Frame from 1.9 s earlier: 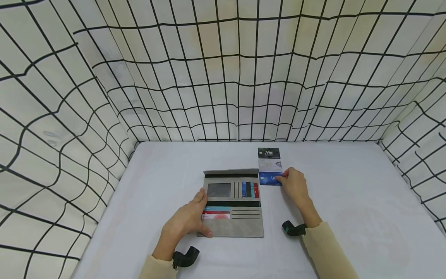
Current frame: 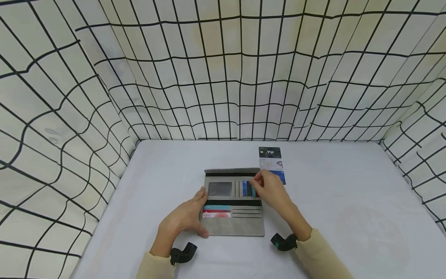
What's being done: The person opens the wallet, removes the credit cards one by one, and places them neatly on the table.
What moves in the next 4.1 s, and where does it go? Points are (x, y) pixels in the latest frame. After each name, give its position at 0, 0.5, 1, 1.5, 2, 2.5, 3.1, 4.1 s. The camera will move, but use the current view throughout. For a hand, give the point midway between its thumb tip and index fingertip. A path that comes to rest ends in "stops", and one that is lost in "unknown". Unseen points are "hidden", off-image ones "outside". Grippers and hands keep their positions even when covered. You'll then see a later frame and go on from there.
right hand: (244, 182) (227, 197) (217, 209) stops

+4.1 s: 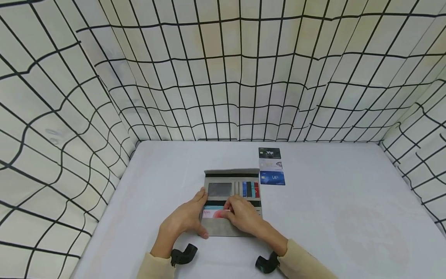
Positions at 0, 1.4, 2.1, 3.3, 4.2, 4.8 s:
white card with red circles: (216, 214) (218, 206) (219, 205) (222, 198) (229, 193) (239, 185)
right hand: (215, 211) (219, 200) (219, 202) (223, 199) (230, 189) (241, 181)

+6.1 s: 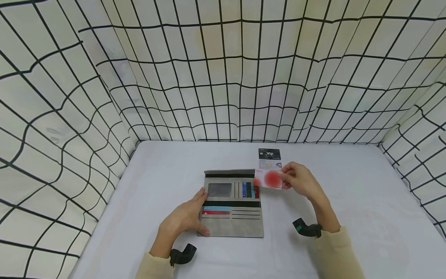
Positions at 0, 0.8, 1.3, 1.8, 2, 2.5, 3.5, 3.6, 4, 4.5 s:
white card with red circles: (268, 179) (273, 187) (275, 193) stops
right hand: (271, 174) (274, 181) (275, 187) (275, 187) (275, 186) (275, 187) (276, 184) (275, 180) (275, 175) (267, 177)

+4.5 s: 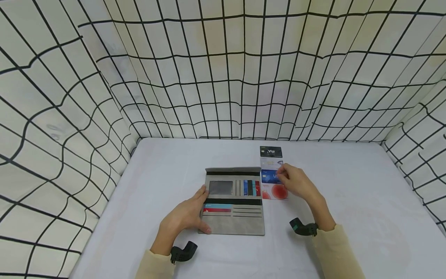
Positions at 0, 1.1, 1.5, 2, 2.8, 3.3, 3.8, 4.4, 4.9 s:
right hand: (268, 175) (239, 187) (227, 200) (218, 210) stops

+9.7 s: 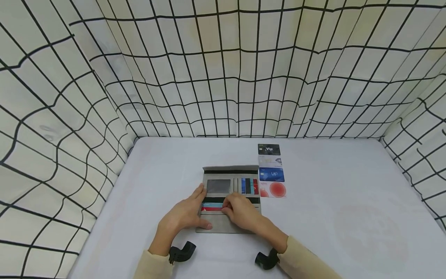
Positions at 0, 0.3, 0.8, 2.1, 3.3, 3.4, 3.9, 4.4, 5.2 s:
red VIP card: (215, 209) (215, 209) (215, 209) (215, 207) (215, 205) (215, 205) (216, 204) (216, 201) (225, 193)
right hand: (214, 209) (214, 208) (215, 206) (214, 204) (214, 201) (214, 200) (213, 201) (215, 197) (224, 191)

